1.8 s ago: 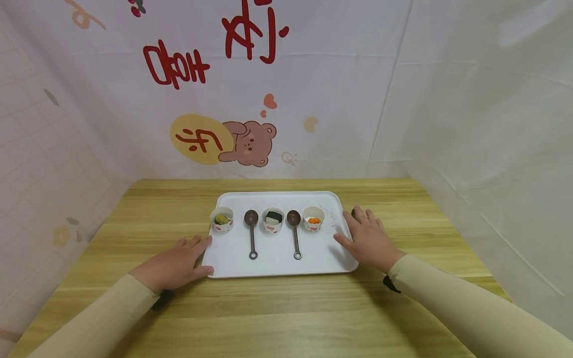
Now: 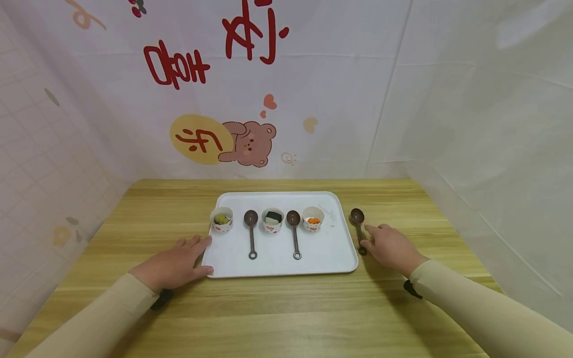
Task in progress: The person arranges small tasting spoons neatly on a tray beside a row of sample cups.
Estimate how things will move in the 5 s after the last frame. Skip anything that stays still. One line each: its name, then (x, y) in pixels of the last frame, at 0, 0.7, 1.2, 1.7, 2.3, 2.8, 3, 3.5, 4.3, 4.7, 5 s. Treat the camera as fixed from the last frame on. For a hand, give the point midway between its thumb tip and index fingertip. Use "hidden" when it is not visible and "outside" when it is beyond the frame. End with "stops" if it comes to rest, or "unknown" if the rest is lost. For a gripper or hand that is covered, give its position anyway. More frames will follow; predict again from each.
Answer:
right hand: (366, 237) (367, 244) (368, 253) (367, 253) (366, 252) (366, 252) (366, 251) (366, 251) (366, 247) (362, 245) (360, 245)

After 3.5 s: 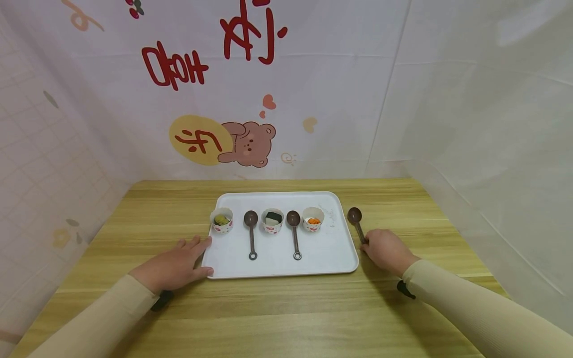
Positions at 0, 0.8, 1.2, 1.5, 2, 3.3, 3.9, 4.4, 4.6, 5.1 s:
brown plastic spoon: (358, 227) (360, 224) (357, 222) (354, 222) (350, 223) (339, 228) stops
right hand: (366, 251) (367, 247) (363, 245) (361, 245) (357, 246) (346, 252) stops

